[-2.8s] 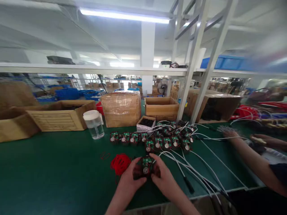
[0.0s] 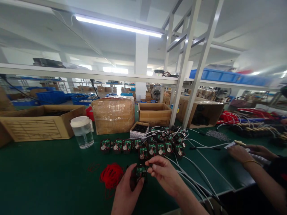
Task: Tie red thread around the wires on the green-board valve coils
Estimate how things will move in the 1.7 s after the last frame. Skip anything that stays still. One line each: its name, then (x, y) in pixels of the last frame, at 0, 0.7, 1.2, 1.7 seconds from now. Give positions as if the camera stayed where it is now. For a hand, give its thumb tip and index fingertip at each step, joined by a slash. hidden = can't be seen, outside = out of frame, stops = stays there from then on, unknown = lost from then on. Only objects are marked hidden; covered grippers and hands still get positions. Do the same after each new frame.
small black rubber grommet: (148, 167) (150, 171) (145, 173) hidden
right hand: (152, 168)/(151, 162) (151, 176)/(150, 162) (149, 177)/(144, 174) (149, 178)/(145, 178)

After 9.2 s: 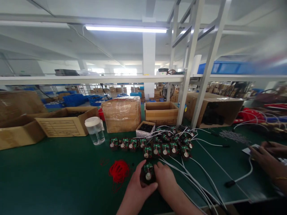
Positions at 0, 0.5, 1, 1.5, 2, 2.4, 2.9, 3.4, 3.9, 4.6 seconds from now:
red thread loop: hidden hidden hidden hidden (124, 172) (129, 176) (133, 172) (130, 195) (130, 200) (138, 203)
left hand: (151, 181)/(145, 163) (149, 180)/(146, 165) (148, 181)/(144, 165) (127, 171)/(132, 169) (123, 168)/(125, 170) (127, 166)/(126, 169) (135, 172)/(133, 174) (125, 167)/(145, 167) (121, 172)/(144, 164) (138, 171)/(160, 177)
right hand: (159, 173)/(155, 173) (159, 177)/(153, 178) (159, 177)/(154, 180) (158, 176)/(154, 178) (159, 176)/(153, 177) (157, 170)/(153, 170) (137, 177)/(135, 168) (136, 185)/(132, 182) (149, 178)/(144, 181) (149, 188)/(144, 188)

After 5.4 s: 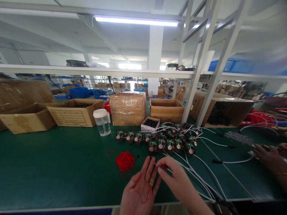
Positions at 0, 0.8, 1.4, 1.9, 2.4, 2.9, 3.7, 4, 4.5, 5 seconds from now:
red thread loop: (143, 192) (145, 195) (145, 209) (151, 208) (154, 180) (155, 174) (151, 165) stops
left hand: (140, 170)/(149, 159) (142, 170)/(155, 166) (140, 178)/(156, 171) (149, 176)/(172, 187) (145, 173)/(161, 175) (153, 174)/(155, 175) (148, 162)/(150, 165) (147, 161)/(149, 164) (147, 160)/(149, 161) (146, 159)/(148, 160)
right hand: (161, 170)/(158, 170) (160, 173)/(157, 175) (166, 180)/(163, 183) (160, 194)/(156, 196) (161, 178)/(161, 180) (160, 171)/(160, 173) (156, 164)/(156, 166) (156, 163)/(156, 164) (156, 161)/(155, 162) (156, 159)/(155, 161)

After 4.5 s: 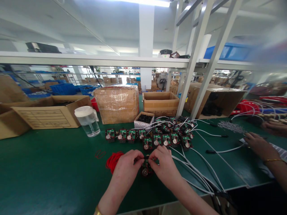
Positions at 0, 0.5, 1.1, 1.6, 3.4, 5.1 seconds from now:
left hand: (141, 160)/(144, 161) (140, 159)/(143, 161) (142, 158)/(144, 157) (141, 159)/(143, 158) (141, 176)/(141, 158) (141, 179)/(142, 157)
right hand: (152, 160)/(151, 162) (152, 158)/(150, 160) (153, 158)/(151, 157) (155, 160)/(150, 158) (142, 120)/(144, 118) (142, 121)/(143, 118)

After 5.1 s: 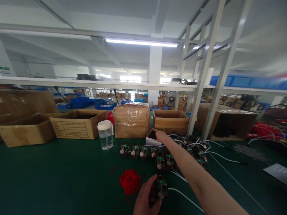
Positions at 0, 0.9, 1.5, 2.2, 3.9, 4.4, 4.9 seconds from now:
green-board valve coil with white cable: (161, 188) (162, 187) (162, 187) (161, 187) (161, 187) (164, 190) (195, 183)
small black rubber grommet: hidden (171, 189) (173, 190) (166, 187) hidden hidden hidden
right hand: (154, 138)/(155, 135) (174, 192)/(170, 188) (175, 194)/(172, 189) (170, 192)/(165, 189) (167, 189)/(166, 192) (170, 213)/(164, 181) (205, 193)/(196, 175)

